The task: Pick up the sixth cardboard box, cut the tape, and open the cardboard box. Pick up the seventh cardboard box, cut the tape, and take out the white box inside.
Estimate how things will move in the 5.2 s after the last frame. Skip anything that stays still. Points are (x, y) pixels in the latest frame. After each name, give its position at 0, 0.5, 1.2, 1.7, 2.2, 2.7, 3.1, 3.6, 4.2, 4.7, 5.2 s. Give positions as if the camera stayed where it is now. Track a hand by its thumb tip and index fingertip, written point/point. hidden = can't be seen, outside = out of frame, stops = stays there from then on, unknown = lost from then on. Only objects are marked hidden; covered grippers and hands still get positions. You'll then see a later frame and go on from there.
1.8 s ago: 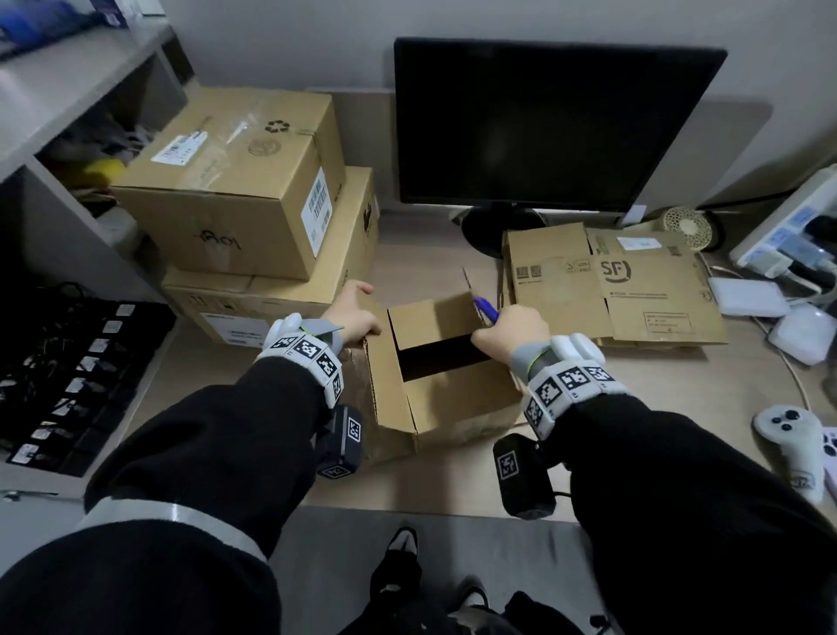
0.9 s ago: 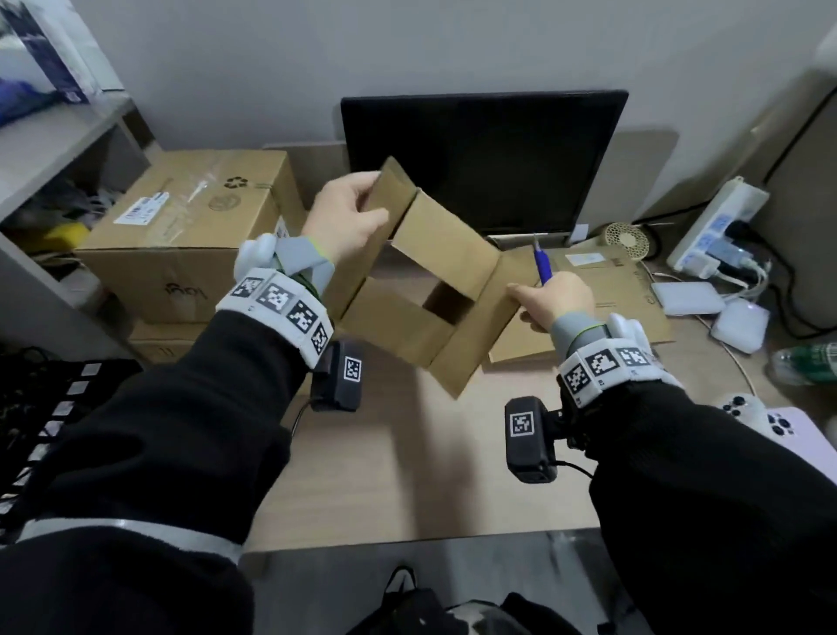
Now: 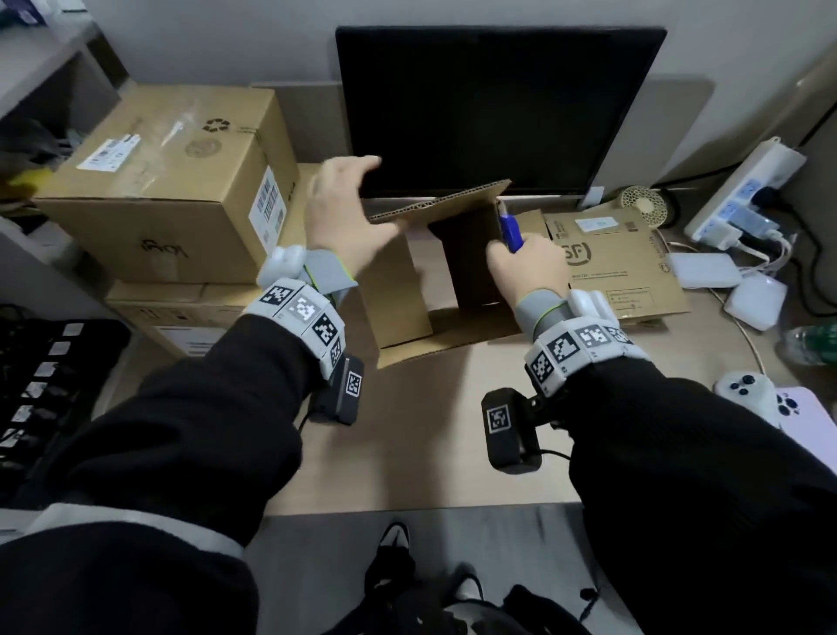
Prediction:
SF Express cardboard box: (438, 275) (421, 287) (482, 338) (468, 349) (496, 304) (558, 266) (544, 280) (542, 287) (551, 277) (575, 260) (575, 260)
blue craft knife: (510, 233) (514, 251) (588, 380) (581, 408) (612, 348) (676, 326) (704, 301) (598, 278) (575, 239) (369, 129) (255, 153)
small Logi cardboard box: (173, 183) (173, 183) (173, 183) (173, 183) (173, 183) (173, 183) (173, 183) (173, 183) (173, 183) (173, 183) (219, 203)
left hand: (403, 221)/(378, 164) (413, 282)/(359, 281) (442, 402)/(477, 369) (473, 381)/(453, 380) (428, 291)/(386, 259) (526, 251)/(472, 217) (520, 259)/(496, 232) (509, 287)/(491, 248) (494, 237)/(465, 206) (358, 130)/(333, 113) (99, 167)/(44, 152)
right hand: (495, 247)/(503, 266) (493, 277)/(510, 281) (572, 351)/(566, 351) (551, 388)/(556, 388) (595, 320)/(602, 326) (660, 304)/(662, 306) (658, 318)/(692, 322) (601, 283)/(592, 284) (575, 245)/(571, 244) (360, 155)/(360, 164) (197, 167)/(246, 177)

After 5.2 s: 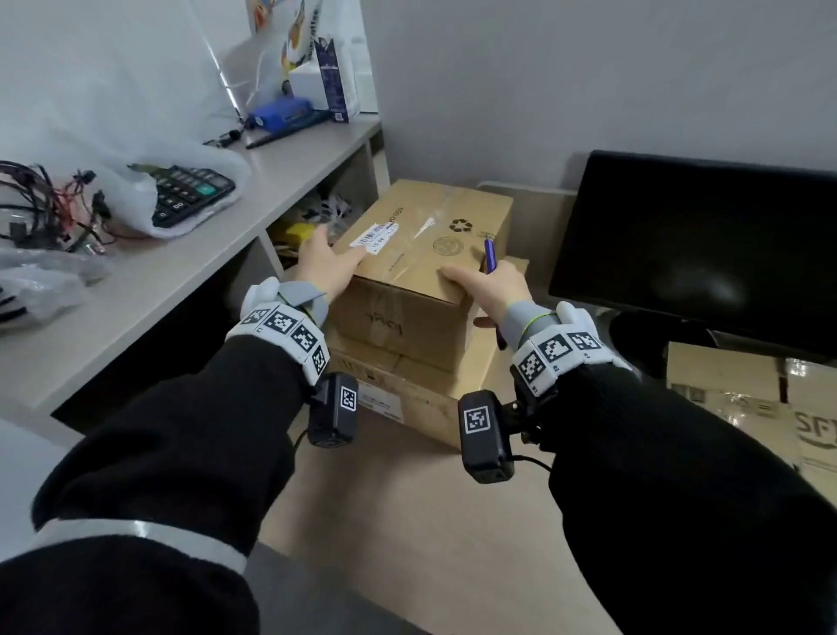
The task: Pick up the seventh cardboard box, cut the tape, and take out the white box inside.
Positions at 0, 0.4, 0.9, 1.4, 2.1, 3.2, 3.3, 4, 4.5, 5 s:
blue craft knife: (490, 259) (496, 297) (551, 318) outside outside (783, 513) (784, 502) (760, 491) (731, 490) (725, 500)
small Logi cardboard box: (416, 268) (427, 270) (460, 266) (643, 359) (600, 451) (588, 465) (601, 468) (586, 472) (572, 474) (572, 478)
left hand: (363, 245)/(329, 225) (365, 240)/(365, 244) (404, 232)/(405, 235) (631, 366)/(611, 348) (555, 446)/(562, 415) (631, 377)/(627, 385) (662, 389)/(647, 394) (735, 455)/(697, 418) (715, 456)/(684, 427) (712, 461)/(678, 432)
right hand: (441, 265)/(471, 274) (444, 270)/(463, 277) (501, 294)/(514, 289) (780, 447)/(782, 446) (808, 533)/(813, 552) (754, 496)/(745, 513) (768, 492)/(760, 503) (761, 485)/(749, 498) (739, 486)/(720, 503) (741, 503)/(711, 508)

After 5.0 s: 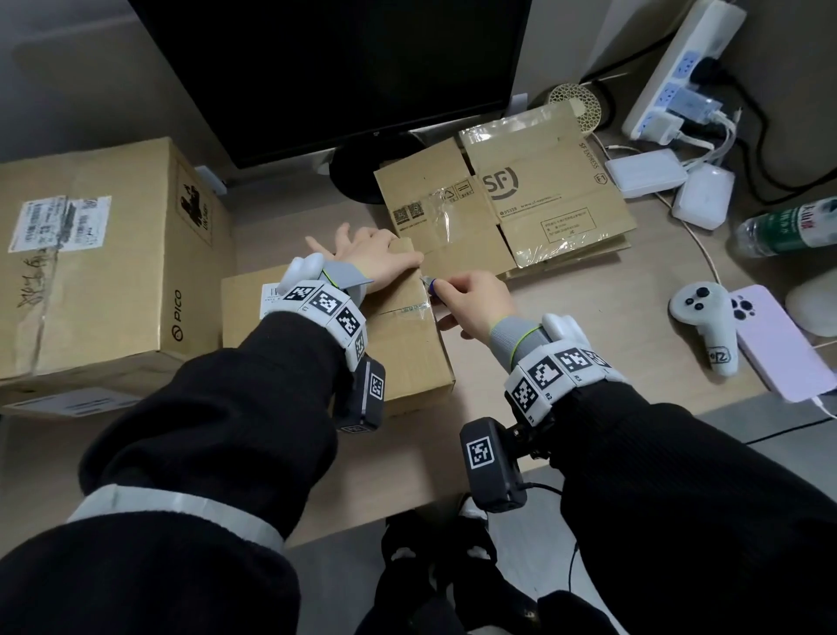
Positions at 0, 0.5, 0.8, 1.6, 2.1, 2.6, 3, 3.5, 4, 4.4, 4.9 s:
blue craft knife: (432, 288) (431, 285) (436, 287) (435, 307) (450, 335) (496, 340) (443, 264) (310, 263) (300, 258) (367, 268) (496, 312)
small Logi cardboard box: (370, 333) (371, 330) (371, 330) (372, 331) (374, 331) (375, 335) (353, 340) (314, 351) (319, 363) (338, 390) (361, 384)
left hand: (419, 259)/(397, 247) (420, 257)/(393, 247) (420, 257)/(393, 248) (419, 256)/(392, 248) (419, 254)/(391, 244) (422, 248)/(394, 240) (350, 280)/(324, 247) (269, 364)/(226, 334) (281, 382)/(270, 413) (283, 327)/(255, 342) (365, 282)/(345, 247)
right hand: (441, 283)/(427, 300) (434, 279)/(425, 279) (441, 281)/(431, 280) (435, 301)/(424, 298) (441, 328)/(429, 324) (482, 321)/(475, 338) (423, 269)/(436, 277) (302, 276)/(315, 265) (293, 285)/(325, 287) (346, 297)/(386, 296) (417, 254)/(443, 291)

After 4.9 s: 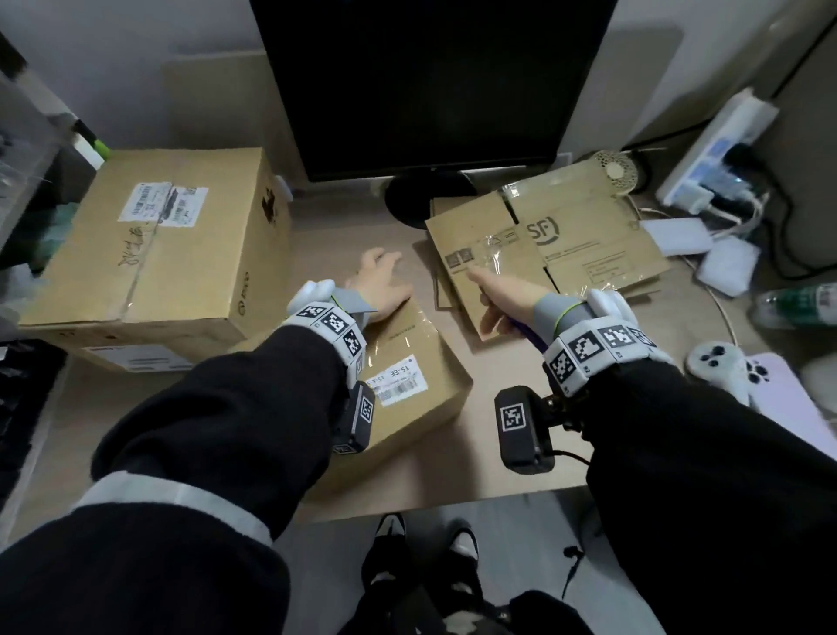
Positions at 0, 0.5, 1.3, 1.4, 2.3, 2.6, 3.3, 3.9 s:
blue craft knife: (526, 333) (443, 317) (437, 314) (435, 316) (444, 335) (449, 347) (425, 295) (300, 351)
small Logi cardboard box: (390, 382) (389, 380) (390, 378) (391, 377) (391, 376) (392, 374) (368, 374) (345, 371)
left hand: (410, 291)/(397, 259) (424, 288)/(428, 274) (421, 284)/(432, 277) (422, 285)/(432, 278) (419, 285)/(434, 284) (417, 286)/(436, 293) (351, 292)/(346, 284) (283, 355)/(277, 329)
right hand: (463, 271)/(481, 306) (442, 310)/(446, 327) (435, 305)/(440, 325) (435, 305)/(437, 325) (439, 332)/(437, 343) (445, 343)/(440, 350) (431, 290)/(436, 311) (297, 358)/(287, 356)

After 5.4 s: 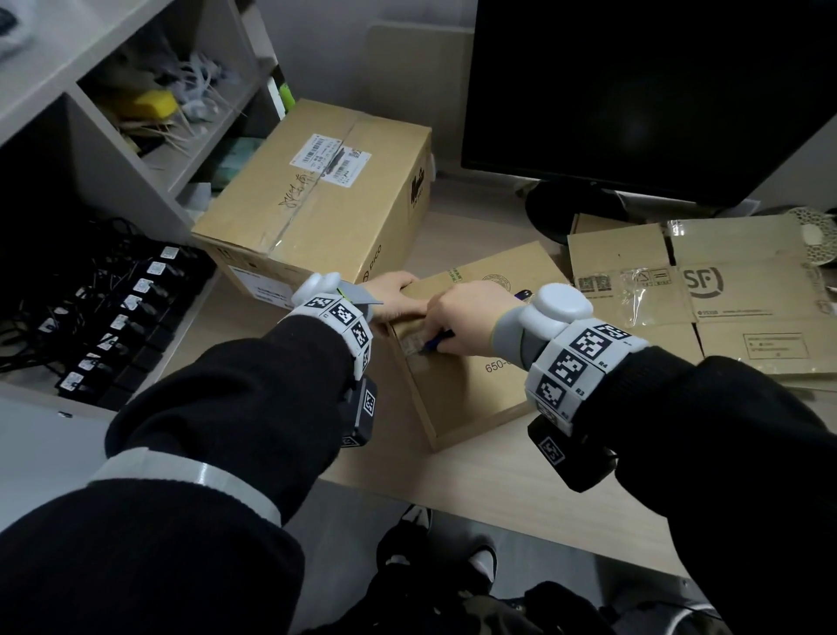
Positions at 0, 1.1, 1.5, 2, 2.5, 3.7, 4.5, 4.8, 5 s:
blue craft knife: (451, 333) (499, 314) (526, 304) (528, 308) (539, 302) (619, 280) (597, 292) (601, 296) (593, 287)
small Logi cardboard box: (477, 351) (492, 345) (496, 343) (502, 344) (505, 342) (512, 340) (514, 347) (511, 353) (496, 351)
left hand: (439, 311)/(429, 297) (485, 289)/(470, 259) (472, 288)/(470, 262) (507, 268)/(493, 246) (512, 284)/(503, 246) (531, 300)/(505, 248) (544, 306)/(558, 251) (551, 306)/(560, 265) (527, 258)/(536, 231)
right hand: (435, 341)/(426, 339) (485, 317)/(471, 314) (515, 309)/(504, 307) (522, 308)/(505, 305) (534, 301)/(512, 300) (618, 277)/(602, 285) (569, 308)/(587, 302) (568, 305)/(589, 304) (556, 297)/(586, 297)

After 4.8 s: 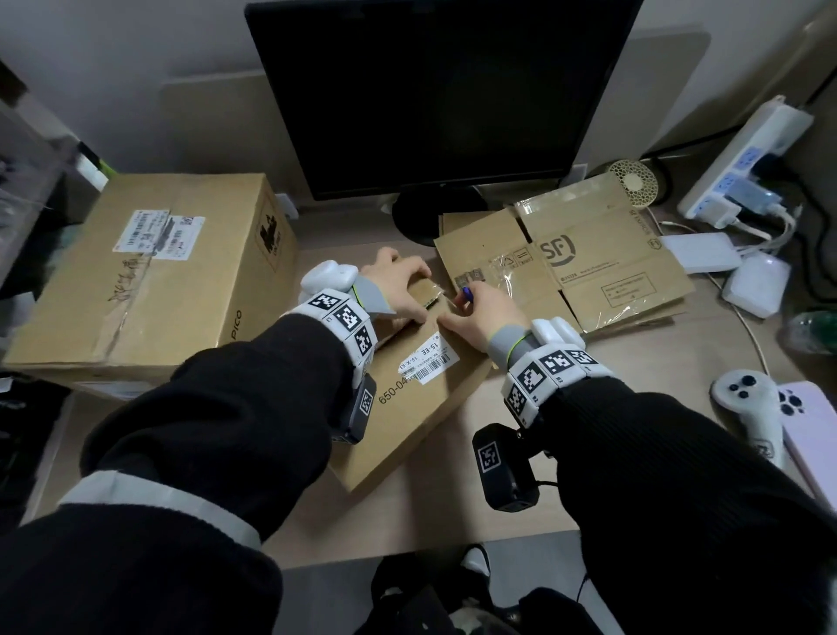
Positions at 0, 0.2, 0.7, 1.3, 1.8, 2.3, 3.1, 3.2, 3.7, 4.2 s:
blue craft knife: (466, 296) (458, 289) (367, 298) (470, 272) (482, 274) (360, 284) (422, 309) (425, 306) (415, 317) (418, 332)
small Logi cardboard box: (403, 376) (388, 378) (303, 369) (340, 365) (338, 365) (339, 389) (351, 366) (350, 370) (344, 382) (353, 378)
left hand: (424, 320)/(424, 276) (387, 282)/(391, 251) (220, 277)/(203, 259) (233, 289)/(205, 262) (238, 284)/(216, 265) (347, 332)/(343, 331) (330, 404)/(318, 380) (370, 413)/(323, 393) (355, 490)/(340, 403) (347, 459)/(330, 419)
right hand: (440, 314)/(459, 306) (427, 309)/(457, 299) (320, 331)/(376, 298) (445, 295)/(452, 293) (437, 294)/(466, 277) (366, 316)/(370, 312) (413, 337)/(423, 255) (413, 334)/(426, 255) (415, 339)/(426, 270) (416, 351)/(425, 295)

